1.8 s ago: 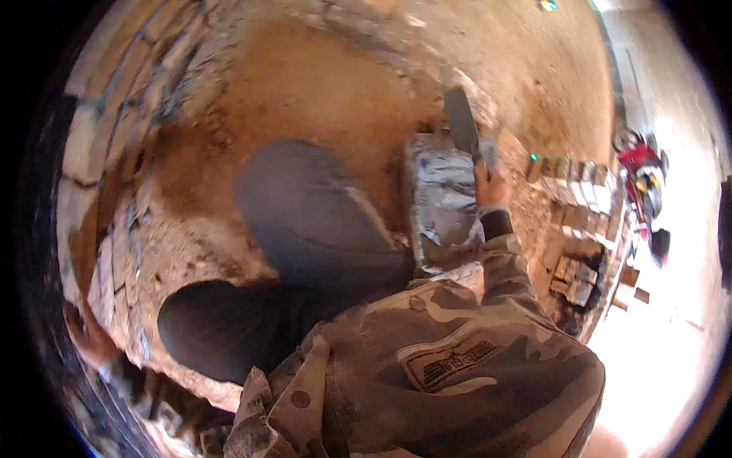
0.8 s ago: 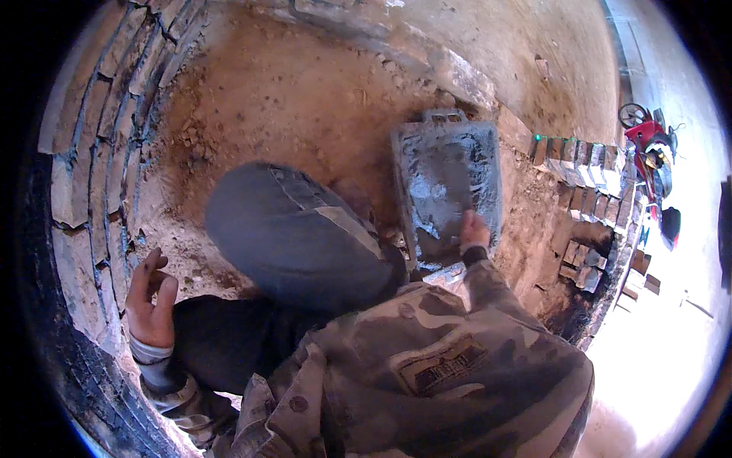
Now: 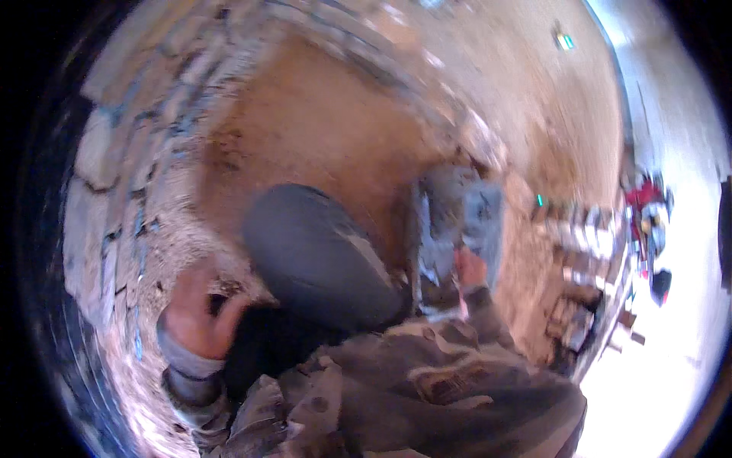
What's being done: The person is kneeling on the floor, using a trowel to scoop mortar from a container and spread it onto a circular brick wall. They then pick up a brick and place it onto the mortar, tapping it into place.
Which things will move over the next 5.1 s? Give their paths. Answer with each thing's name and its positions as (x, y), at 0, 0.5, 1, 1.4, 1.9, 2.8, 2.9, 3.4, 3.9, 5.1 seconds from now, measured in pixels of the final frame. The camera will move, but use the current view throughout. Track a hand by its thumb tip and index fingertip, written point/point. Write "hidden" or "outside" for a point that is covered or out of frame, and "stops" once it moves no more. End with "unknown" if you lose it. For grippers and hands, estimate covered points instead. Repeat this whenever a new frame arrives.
steel trowel with orange handle: (453, 223) (242, 103) (88, 122) (78, 189) (74, 215) (127, 179) (133, 207) (187, 111) (127, 195) (121, 203)
left hand: (240, 296)/(217, 258) (270, 294)/(242, 257) (256, 303)/(230, 259) (265, 295)/(240, 253) (264, 317)/(236, 270) (262, 314)/(234, 273) (260, 311)/(233, 270) (230, 344)/(194, 306) outside unknown
right hand: (456, 255)/(456, 259) (288, 98)/(313, 109) (110, 80)/(110, 55) (96, 185)/(128, 166) (90, 206)/(106, 225) (165, 169)/(180, 174) (166, 186)/(185, 181) (223, 118)/(235, 125) (143, 173)/(152, 163) (151, 181)/(163, 165)

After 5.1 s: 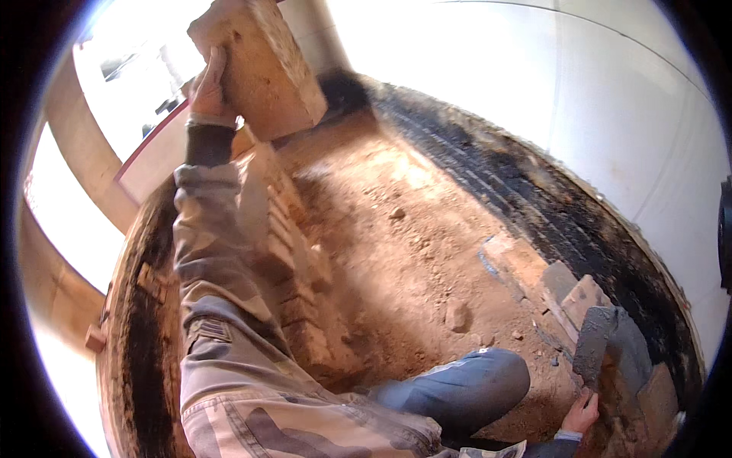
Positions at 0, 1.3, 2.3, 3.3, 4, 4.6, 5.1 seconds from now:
steel trowel with orange handle: (591, 353) outside (661, 371) outside outside outside outside
reddish clay brick: (261, 66) (645, 351) (640, 352) (634, 347) stops
left hand: (227, 49)/(245, 46) (613, 348)/(636, 325) (619, 348)/(635, 311) (551, 433)/(577, 426) (528, 424)/(546, 421) stops
right hand: (590, 389)/(589, 395) outside (662, 408)/(669, 407) outside outside outside outside

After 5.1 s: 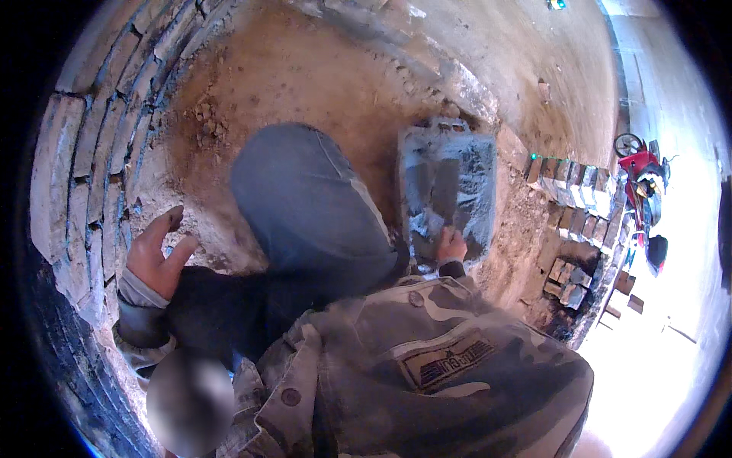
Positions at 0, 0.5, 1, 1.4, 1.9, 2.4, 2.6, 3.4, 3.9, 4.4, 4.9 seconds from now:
steel trowel with orange handle: (445, 198) (447, 201) (419, 192) (421, 163) outside hidden hidden hidden hidden outside outside
left hand: (189, 242)/(176, 211) (189, 240)/(179, 211) (192, 232)/(182, 204) (194, 237)/(178, 210) (223, 249)/(194, 226) (212, 257)/(184, 228) (219, 246)/(195, 217) (219, 264)/(188, 221) (220, 260)/(191, 219) (228, 268)/(199, 226) (228, 259)/(201, 227)
right hand: (442, 225)/(446, 232) (445, 231)/(445, 237) (418, 218)/(421, 218) (432, 198)/(435, 197) outside/(303, 0) unknown

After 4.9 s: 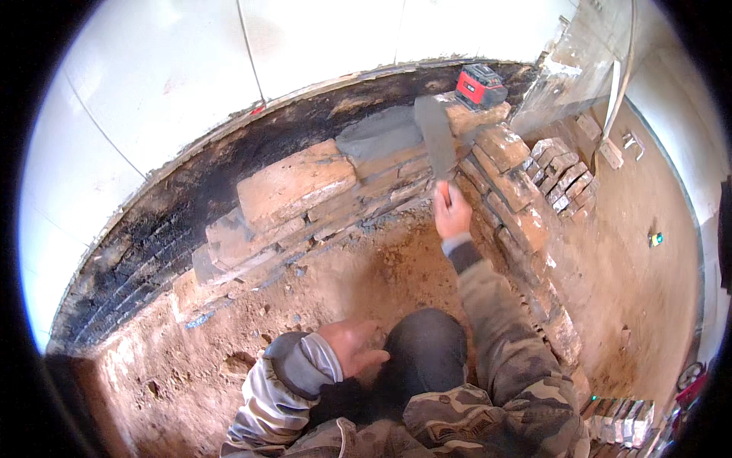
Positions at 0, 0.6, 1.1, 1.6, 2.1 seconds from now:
steel trowel with orange handle: (437, 144) (425, 181) (543, 358) (505, 451) hidden
left hand: (385, 357)/(377, 329) (386, 358)/(381, 327) (364, 352)/(367, 323) (357, 346)/(365, 318) (370, 348)/(373, 317)
right hand: (435, 193)/(441, 190) (432, 235)/(441, 228) (516, 391)/(515, 399) outside (465, 450)/(463, 455)

